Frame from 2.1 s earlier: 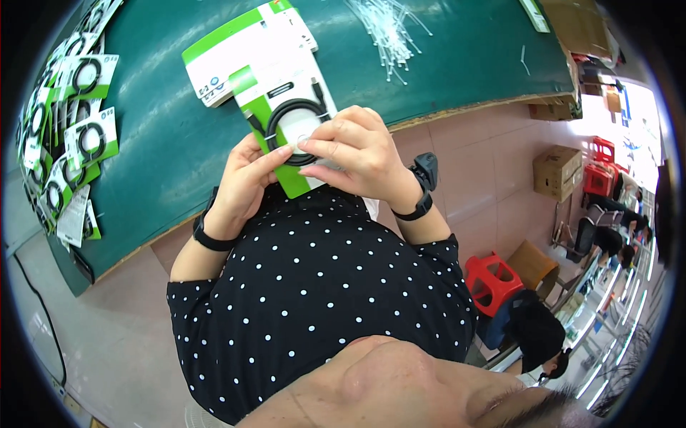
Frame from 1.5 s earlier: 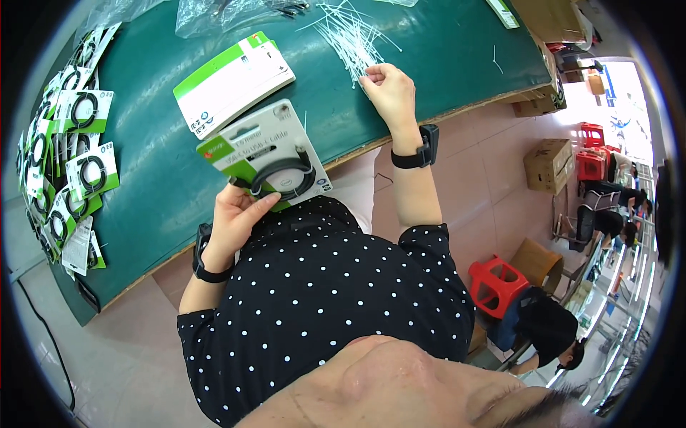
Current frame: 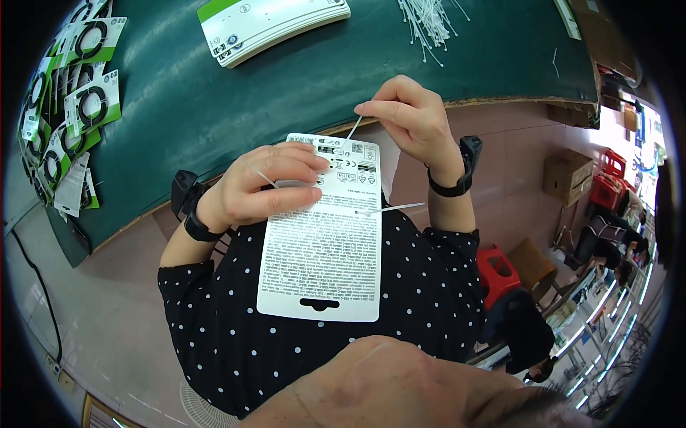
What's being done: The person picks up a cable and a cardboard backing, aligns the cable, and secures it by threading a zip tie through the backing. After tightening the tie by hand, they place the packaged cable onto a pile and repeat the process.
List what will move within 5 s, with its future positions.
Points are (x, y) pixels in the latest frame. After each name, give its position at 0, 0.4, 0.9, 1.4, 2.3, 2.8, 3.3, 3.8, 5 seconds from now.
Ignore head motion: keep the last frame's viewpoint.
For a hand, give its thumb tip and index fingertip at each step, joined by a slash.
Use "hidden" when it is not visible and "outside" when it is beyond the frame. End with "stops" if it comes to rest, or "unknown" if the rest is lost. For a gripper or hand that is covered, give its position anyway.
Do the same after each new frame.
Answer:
green and white card with tied black cable: (322, 227) (320, 228) (295, 208) (316, 97) (313, 93) (301, 75) (271, 81) (313, 199) (287, 100)
white zip tie: (355, 126) (358, 128) (346, 135) (338, 135) (338, 126) (319, 108) (307, 124) hidden (316, 120)
left hand: (308, 205)/(315, 194) (308, 207)/(316, 193) (303, 182)/(310, 161) (299, 123)/(305, 99) (302, 124)/(302, 93) (305, 135)/(285, 100) (279, 119)/(257, 95) (283, 171)/(273, 171) (292, 118)/(293, 106)
right hand: (380, 111)/(363, 109) (381, 112)/(365, 110) (367, 120)/(353, 118) (347, 142)/(340, 123) (350, 149)/(341, 128) (331, 115)/(325, 106) (331, 160)/(329, 156) (325, 171)/(316, 141) (321, 128)/(323, 123)

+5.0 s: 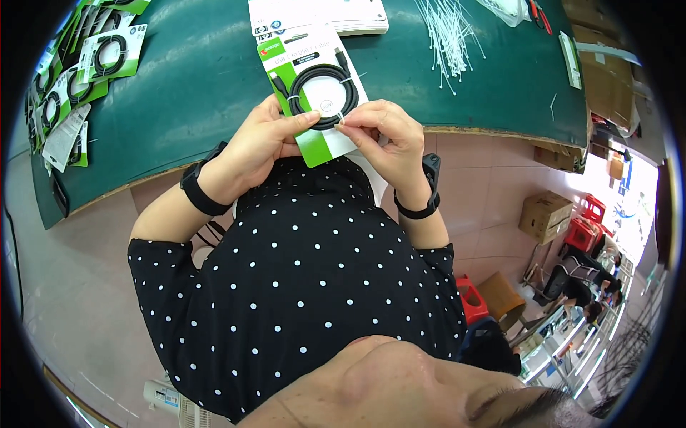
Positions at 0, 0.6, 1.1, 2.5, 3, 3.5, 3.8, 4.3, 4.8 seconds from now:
green and white card with tied black cable: (316, 93) (316, 92) (314, 89) (351, 89) (308, 59) (286, 77) (243, 61) (75, 40) hidden
white zip tie: (341, 118) (336, 121) (332, 119) (333, 124) (312, 108) (310, 123) (310, 100) (120, 35) hidden
left hand: (318, 111)/(316, 102) (319, 110)/(315, 100) (315, 109)/(312, 97) (315, 117)/(323, 96) (292, 98)/(288, 73) (277, 77)/(290, 79) (270, 77)/(278, 65) (99, 57)/(101, 50) unknown
right hand: (343, 127)/(348, 122) (343, 132)/(344, 126) (344, 134)/(346, 127) (355, 130)/(357, 112) (371, 129)/(368, 114) (332, 99)/(332, 90) (330, 81)/(332, 73) (365, 101)/(362, 97) (412, 119)/(409, 116)

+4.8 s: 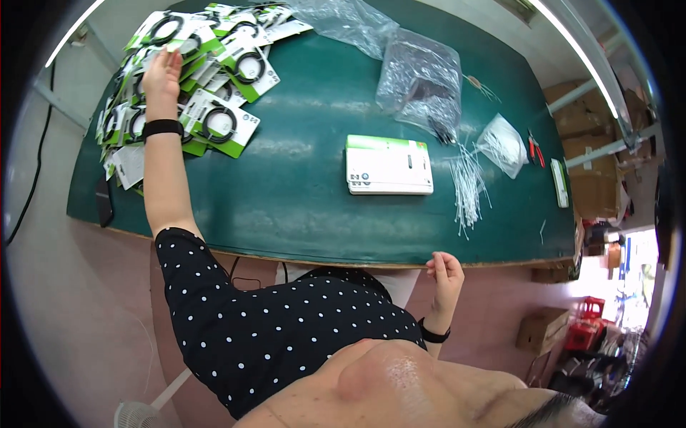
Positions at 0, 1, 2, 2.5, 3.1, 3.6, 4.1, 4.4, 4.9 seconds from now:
green and white card with tied black cable: (166, 30) (221, 37) (221, 37) (221, 37) hidden hidden hidden hidden hidden
coiled black USB cable: hidden hidden (402, 110) (426, 206) (438, 223) (420, 212) (411, 214) (413, 239) (414, 224)
left hand: (167, 48)/(166, 50) (411, 101)/(424, 93) (391, 114)/(405, 102) (401, 222)/(417, 224) (383, 266)/(395, 258) (411, 225)/(419, 212) (388, 200)/(397, 221) (407, 244)/(398, 252) (394, 198)/(391, 224)
right hand: (438, 257)/(436, 255) (418, 238)/(418, 237) (419, 238)/(421, 237) (440, 223)/(436, 213) (448, 231)/(443, 223) (410, 232)/(416, 226) (434, 237)/(427, 231) (436, 246)/(431, 238) (434, 248)/(431, 246)

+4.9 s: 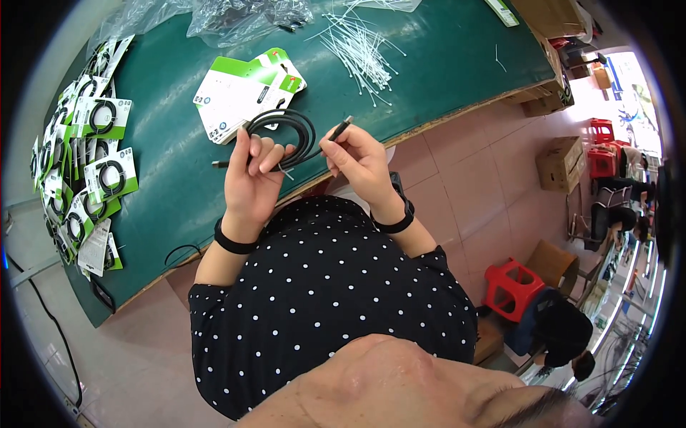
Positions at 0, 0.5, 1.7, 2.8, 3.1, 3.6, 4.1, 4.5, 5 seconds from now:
coiled black USB cable: (280, 138) (287, 139) (309, 186) (312, 194) (314, 192) (314, 186) (317, 176) (304, 186) (298, 189)
left hand: (238, 130)/(252, 157) (255, 126)/(261, 149) (294, 149)/(288, 186) (306, 156)/(290, 187) (308, 157)/(297, 191) (291, 150)/(293, 189) (287, 152)/(296, 176) (276, 152)/(273, 187) (267, 146)/(263, 180)
right hand: (328, 147)/(324, 146) (322, 133)/(320, 139) (313, 158)/(332, 184) (313, 161)/(330, 193) (309, 168)/(321, 202) (323, 146)/(344, 181) (324, 130)/(349, 171) (306, 146)/(332, 184) (291, 162)/(314, 189)

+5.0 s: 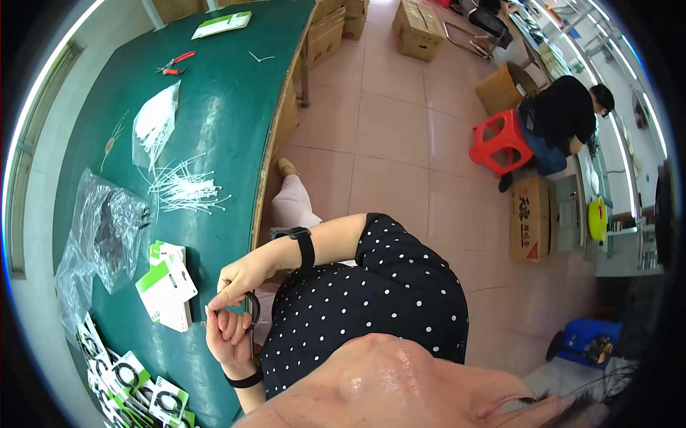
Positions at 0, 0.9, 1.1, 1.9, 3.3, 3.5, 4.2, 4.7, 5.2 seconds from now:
coiled black USB cable: (238, 311) (246, 290) (237, 252) (233, 228) (228, 289) (230, 289) (233, 285) (231, 285) (224, 285)
green and white cardboard backing: (166, 289) (166, 289) (166, 289) (164, 293) (231, 298) (232, 287) (235, 287) (234, 286) (231, 283)
left hand: (201, 307)/(219, 327) (200, 292)/(219, 282) (184, 295)/(175, 283) (193, 300)/(176, 293) (257, 302)/(250, 292) (256, 302)/(249, 293) (258, 304)/(253, 292) (256, 304)/(249, 292) (248, 302)/(241, 292)
right hand: (211, 307)/(245, 302) (237, 282)/(246, 292) (231, 239)/(248, 249) (230, 208)/(248, 221) (229, 284)/(217, 278) (248, 282)/(236, 284) (262, 283)/(249, 283) (262, 280)/(246, 283) (248, 277)/(235, 276)

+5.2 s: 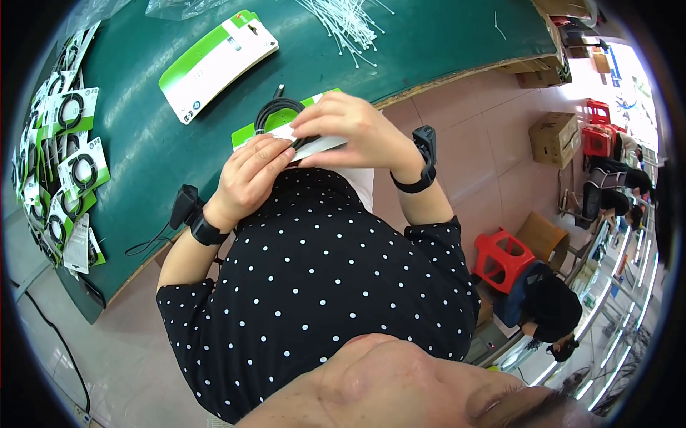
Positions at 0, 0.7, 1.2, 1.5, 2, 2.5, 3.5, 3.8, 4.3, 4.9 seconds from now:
coiled black USB cable: (281, 125) (275, 117) hidden hidden hidden (227, 81) (239, 86) stops
green and white cardboard backing: (292, 131) (300, 122) (252, 78) (246, 79) (247, 80) (253, 77) (269, 79) (261, 80) (263, 80) (278, 76)
white zip tie: hidden (361, 44) (289, 105) (251, 122) (252, 125) (254, 122) (265, 131) (260, 130) (263, 130) (271, 138)
left hand: (281, 163)/(289, 149) (271, 151)/(280, 138) (216, 120)/(206, 105) (216, 122)/(205, 105) (222, 122)/(210, 107) (227, 122)/(214, 109) (238, 123)/(231, 113) (235, 121)/(223, 110) (237, 121)/(226, 110) (246, 128)/(243, 119)
right hand: (313, 145)/(306, 131) (367, 55)/(365, 47) (307, 120)/(307, 118) (271, 141)/(276, 141) (269, 144)/(276, 144) (269, 136)/(274, 134) (269, 138)/(278, 139) (260, 133)/(269, 133) (263, 137)/(273, 138) (269, 141)/(274, 137)

